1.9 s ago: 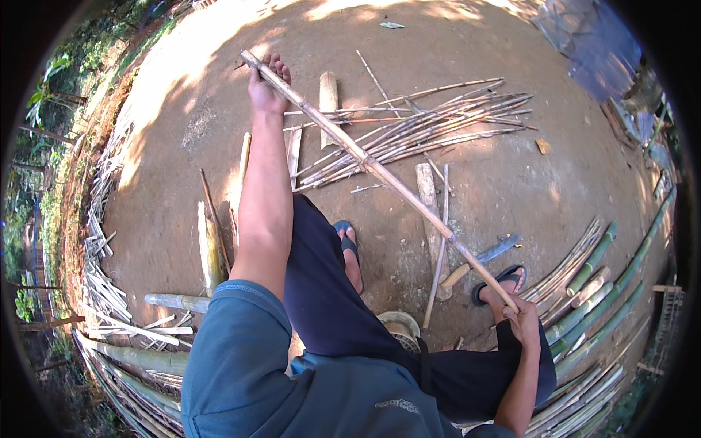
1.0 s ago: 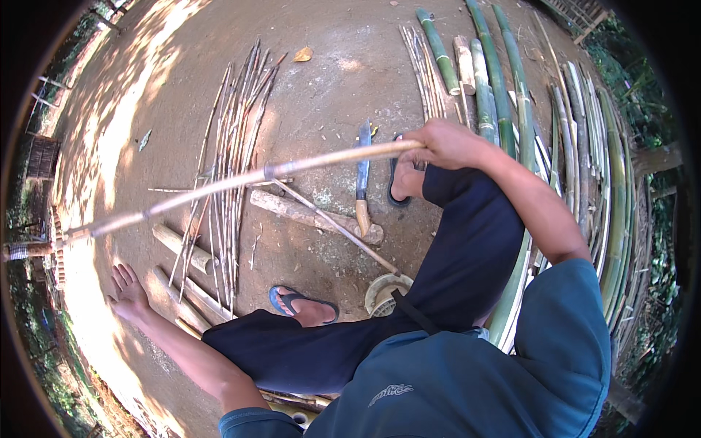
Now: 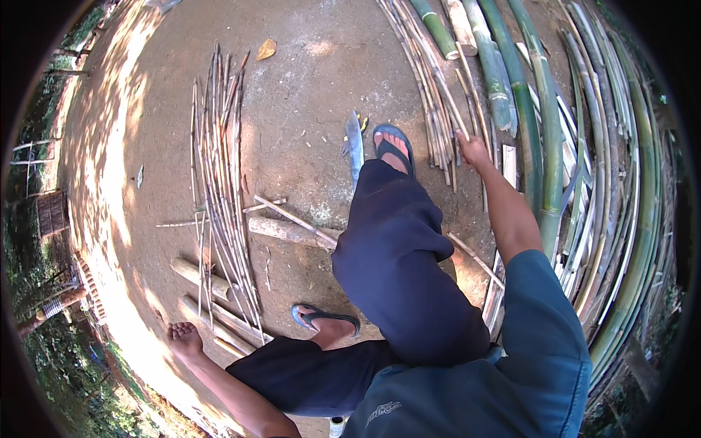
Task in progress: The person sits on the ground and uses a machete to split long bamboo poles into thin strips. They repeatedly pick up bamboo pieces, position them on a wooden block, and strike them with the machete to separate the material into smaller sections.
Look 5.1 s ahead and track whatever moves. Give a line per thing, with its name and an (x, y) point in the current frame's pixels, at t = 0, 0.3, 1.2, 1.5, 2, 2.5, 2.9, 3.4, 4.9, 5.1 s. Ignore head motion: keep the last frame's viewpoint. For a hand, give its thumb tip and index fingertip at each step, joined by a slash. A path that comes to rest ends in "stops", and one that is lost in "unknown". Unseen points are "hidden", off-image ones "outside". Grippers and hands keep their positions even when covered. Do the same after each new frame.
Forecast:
short pale bamboo stick: (326, 238) (326, 238) (326, 238) (333, 250) (136, 185) (494, 121) (485, 124) hidden hidden hidden
long curved thin bamboo stick: hidden hidden hidden hidden hidden hidden hidden hidden (179, 176) (271, 144)
left hand: (170, 327)/(171, 323) (169, 316)/(171, 312) (347, 258)/(344, 264) (358, 259)/(357, 259) (172, 166)/(180, 157) (261, 200)/(266, 185) (266, 271)/(270, 264) (286, 290)/(285, 292) (181, 321)/(184, 327) (186, 327)/(187, 333)
right hand: (457, 129)/(460, 148) (453, 132)/(452, 148) (461, 169)/(471, 168) (453, 218)/(460, 212) (400, 149)/(421, 105) (495, 194)/(499, 199) (490, 200)/(494, 205) (465, 212)/(480, 206) (442, 31)/outside outside

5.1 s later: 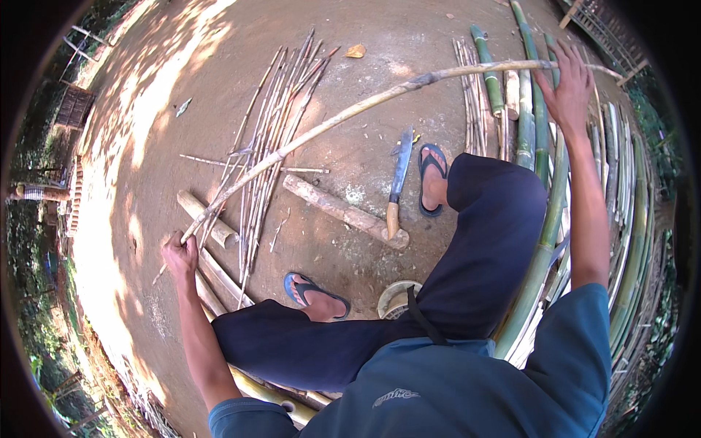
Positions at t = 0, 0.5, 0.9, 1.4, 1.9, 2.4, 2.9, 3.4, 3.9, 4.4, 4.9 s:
straight dry bamboo stick: hidden hidden hidden hidden (481, 110) (479, 119) outside (226, 105) (394, 1) (208, 121) (186, 199)
long curved thin bamboo stick: (350, 112) (270, 191) (253, 166) (278, 148) (104, 241) (152, 242) (182, 207) (186, 207) (225, 236) (239, 189) (229, 184)
left hand: (185, 236)/(181, 244) (194, 244)/(182, 246) (204, 225)/(195, 235) (199, 224)/(191, 241) (119, 245)/(142, 250) (138, 243)/(157, 230) (169, 214)/(185, 202) (169, 218)/(182, 202) (142, 308)/(143, 302) (176, 231)/(182, 222) (164, 222)/(172, 193)
right hand: (537, 65)/(551, 52) (554, 110)/(568, 115) (502, 49)/(509, 49) (477, 65)/(488, 47) (484, 166)/(489, 165) (495, 172)/(501, 176) (426, 68)/(434, 86) (357, 140)/(374, 134) (482, 87)/(497, 99) (334, 119)/(346, 115) (339, 151)/(356, 143)

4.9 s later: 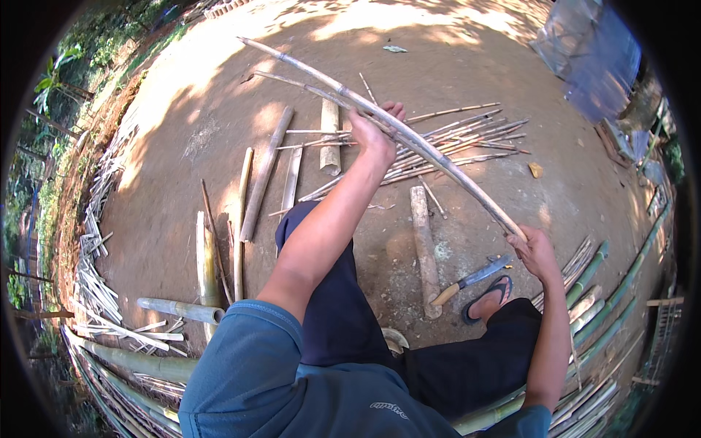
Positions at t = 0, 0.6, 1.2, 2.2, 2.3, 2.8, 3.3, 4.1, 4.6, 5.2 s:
straight dry bamboo stick: (394, 124) (408, 156) (413, 173) (425, 179) (425, 177) (438, 193) (405, 214) (370, 232) (370, 245) (343, 228)
long curved thin bamboo stick: (433, 161) (425, 167) (440, 176) (451, 173) (451, 173) (493, 203) (468, 214) (416, 222) (411, 236) (403, 238)
left hand: (350, 108)/(381, 103) (269, 95)/(282, 81) (260, 100)/(277, 99) (267, 103)/(274, 106) (268, 101)/(274, 104) (254, 123)/(254, 122) (306, 123)/(295, 118) (384, 235)/(375, 231) (386, 249)/(378, 245) (390, 239)/(385, 237)
right hand: (508, 237)/(515, 244) (535, 268)/(545, 264) (541, 263)/(544, 259) (549, 258)/(553, 256) (549, 258)/(553, 256) (540, 251)/(554, 253) (488, 226)/(487, 231) (517, 281)/(514, 266) (556, 396)/(556, 397) (444, 293)/(458, 301)

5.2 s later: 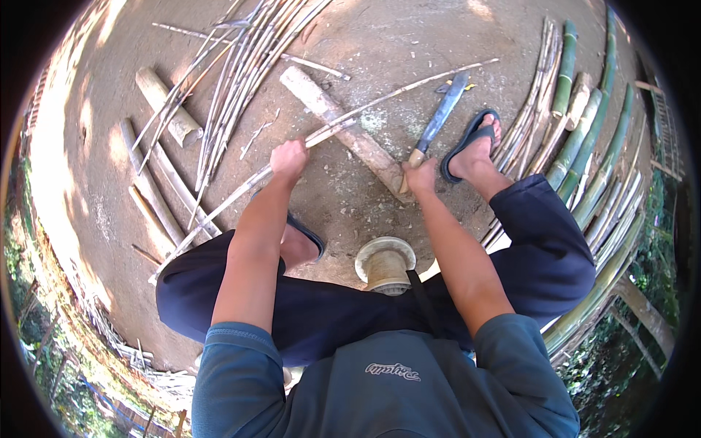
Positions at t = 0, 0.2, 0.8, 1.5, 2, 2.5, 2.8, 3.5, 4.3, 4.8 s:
straight dry bamboo stick: (250, 183) (251, 194) (252, 188) (253, 190) (257, 190) (253, 192) (257, 188) (263, 198) (284, 191) (269, 190)
long curved thin bamboo stick: (318, 135) (316, 147) (307, 150) (312, 155) (313, 155) (310, 158) (309, 156) (315, 160) (321, 161) (307, 155)
machete with wooden handle: (438, 120) (442, 158) (368, 136) (368, 136) (366, 140) (367, 139) (429, 97) (365, 132) stops
left hand: (305, 148)/(299, 149) (302, 157)/(297, 157) (304, 153)/(302, 153) (309, 157)/(307, 157) (311, 158)/(310, 158) (307, 160)/(305, 162) (312, 156)/(312, 159) (322, 166)/(316, 171) (325, 155)/(318, 172) (317, 149)/(307, 157)
right hand: (408, 162)/(432, 160) (427, 168)/(438, 175) (381, 191)/(389, 190) (383, 192)/(391, 192) (382, 198)/(390, 198) (382, 198)/(390, 199) (392, 173)/(395, 172) (380, 188)/(387, 189) stops

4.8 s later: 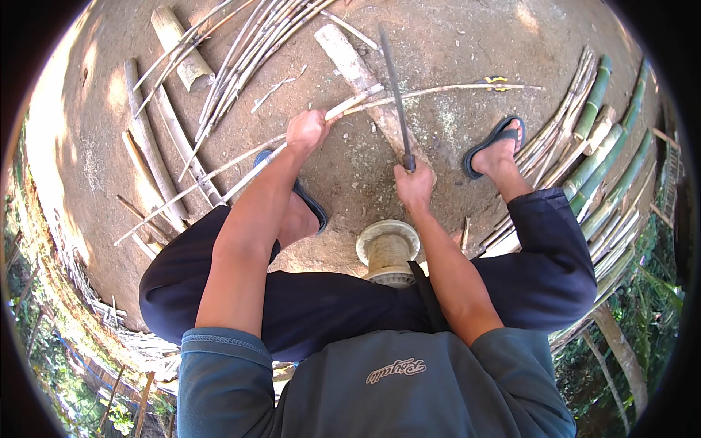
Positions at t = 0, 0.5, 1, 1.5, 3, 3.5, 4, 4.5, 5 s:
straight dry bamboo stick: (279, 150) (271, 160) (250, 114) (261, 76) (335, 19) outside hidden hidden (568, 135)
long curved thin bamboo stick: (329, 119) (250, 156) (239, 121) (225, 38) outside outside hidden hidden (573, 133)
machete with wooden handle: (398, 104) (426, 104) (432, 48) stops
thin bamboo tip piece: hidden (510, 88) (510, 88) (517, 58) (557, 212) (533, 189) hidden hidden hidden
left hand: (342, 115)/(327, 121) (336, 117)/(321, 119) (309, 82)/(299, 80) (334, 115)/(343, 113) (354, 120)/(346, 119) (407, 71)/(392, 66) (532, 25)/(523, 15) (617, 179)/(628, 189) (359, 80)/(366, 52)
right hand: (402, 166)/(406, 169) (405, 165)/(409, 168) (448, 92)/(466, 105) (483, 94)/(483, 93) (533, 249)/(529, 250) (508, 214)/(514, 222) (593, 170)/(596, 162) (592, 173)/(586, 173) (542, 166)/(536, 173)

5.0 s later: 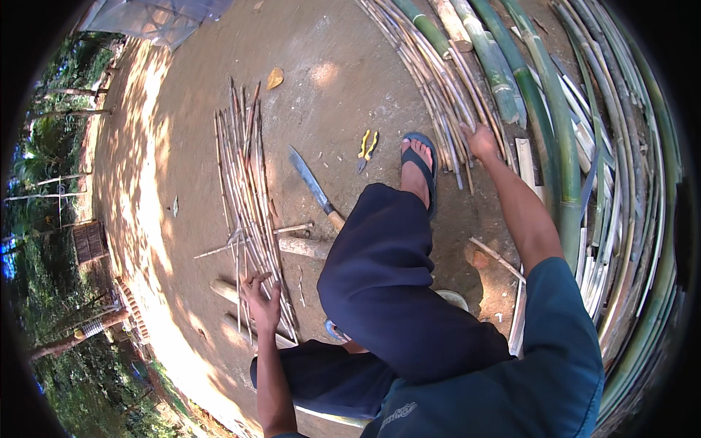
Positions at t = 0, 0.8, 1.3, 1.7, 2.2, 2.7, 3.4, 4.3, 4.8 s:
long tapered dry bamboo stick: hidden hidden hidden hidden (239, 236) (191, 254) (243, 203) (187, 295) (293, 313)
left hand: (281, 285)/(271, 274) (334, 300)/(329, 292) (311, 299)/(312, 300) (292, 295)/(285, 296) (268, 290)/(267, 296) (218, 352)/(222, 360) (327, 291)/(326, 310) (172, 285)/(188, 283) (289, 381)/(291, 387)
right hand: (463, 124)/(477, 128) (476, 130)/(489, 130) (488, 120)/(500, 118) (482, 142)/(492, 136) (479, 142)/(486, 136) (441, 99)/(443, 95) (291, 255)/(296, 255) (320, 317)/(319, 305) (348, 226)/(354, 205)

